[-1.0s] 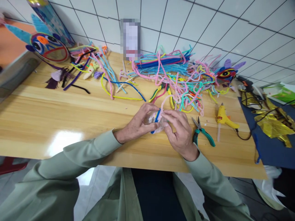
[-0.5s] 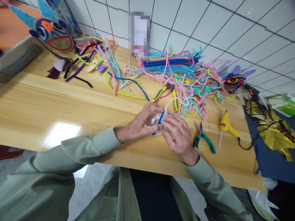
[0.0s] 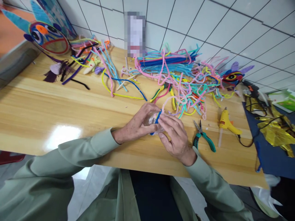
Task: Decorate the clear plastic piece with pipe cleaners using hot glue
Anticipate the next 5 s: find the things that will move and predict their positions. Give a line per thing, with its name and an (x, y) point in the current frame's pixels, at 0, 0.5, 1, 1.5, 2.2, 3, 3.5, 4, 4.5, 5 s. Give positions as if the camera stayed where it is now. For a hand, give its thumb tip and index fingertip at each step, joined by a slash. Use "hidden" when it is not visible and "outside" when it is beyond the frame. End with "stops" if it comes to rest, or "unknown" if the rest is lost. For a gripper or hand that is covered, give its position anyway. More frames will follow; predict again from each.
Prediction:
right hand: (160, 132)/(157, 119) (157, 130)/(157, 118) (158, 129)/(158, 118) (157, 130)/(166, 114) (157, 130)/(165, 114) (189, 120)/(186, 114) (197, 118)/(195, 113) (205, 115)/(190, 112) (180, 116)/(183, 114) (173, 124)/(171, 117)

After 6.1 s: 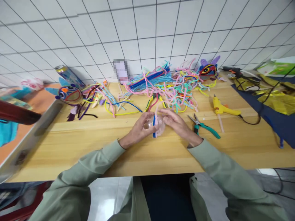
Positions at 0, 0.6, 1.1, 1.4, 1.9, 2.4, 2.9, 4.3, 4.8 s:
left hand: (158, 126)/(155, 115) (159, 132)/(157, 119) (159, 133)/(158, 119) (157, 131)/(156, 119) (158, 132)/(156, 120) (158, 134)/(156, 117) (158, 135)/(161, 121) stops
right hand: (161, 119)/(157, 112) (154, 116)/(158, 120) (154, 116)/(159, 119) (160, 115)/(158, 111) (156, 118)/(161, 120) (156, 118)/(160, 120) (153, 114)/(157, 117) (157, 123)/(158, 117) (156, 126)/(157, 117)

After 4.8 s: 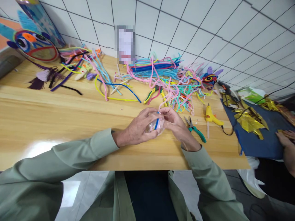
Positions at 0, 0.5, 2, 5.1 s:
clear plastic piece with blue band: (156, 125) (155, 125) (157, 124) (155, 118)
long pink pipe cleaner: (163, 104) (165, 105) (174, 109) (161, 95)
left hand: (158, 130)/(165, 119) (157, 129)/(164, 119) (156, 128)/(163, 122) (154, 123)/(155, 107)
right hand: (158, 122)/(160, 112) (161, 117)/(161, 113) (160, 114)/(160, 113) unknown

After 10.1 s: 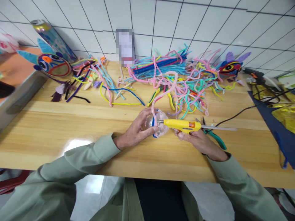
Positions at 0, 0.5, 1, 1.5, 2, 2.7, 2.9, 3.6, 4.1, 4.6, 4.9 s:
long pink pipe cleaner: (159, 96) (158, 96) (157, 96) (159, 95) (162, 97) (171, 103) (173, 107) (181, 112) (177, 109) stops
yellow hot glue gun: (183, 125) (183, 123) (182, 125) (183, 123) (236, 114) (230, 117) stops
left hand: (158, 130)/(160, 112) (158, 129)/(160, 112) (158, 129)/(160, 113) (157, 129)/(159, 112) (158, 129)/(159, 113) (165, 132)/(167, 116) (165, 133)/(167, 117) (163, 132)/(165, 118) (159, 128)/(165, 117) (163, 133)/(164, 117) (163, 136)/(165, 117)
right hand: (175, 135)/(174, 134) (176, 132)/(173, 132) (176, 134)/(173, 134) (176, 133)/(175, 132) (232, 121)/(228, 116) (163, 121)/(163, 115) (162, 119)/(165, 119) (163, 116)/(166, 117) stops

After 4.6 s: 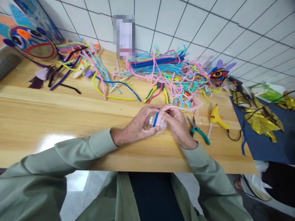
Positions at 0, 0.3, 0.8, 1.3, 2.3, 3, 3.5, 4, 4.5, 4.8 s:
long pink pipe cleaner: (173, 107) (173, 107) (174, 110) (175, 111) (173, 110) (173, 111) (170, 110) (170, 110) (172, 115) (172, 117)
right hand: (159, 112)/(161, 113) (160, 112)/(162, 114) (160, 113)/(161, 114) (159, 113)/(161, 115) (159, 116)/(161, 115) (158, 117)/(160, 117) (158, 116)/(160, 117) (159, 114)/(160, 116) (176, 108)/(168, 106) (216, 115)/(208, 120)

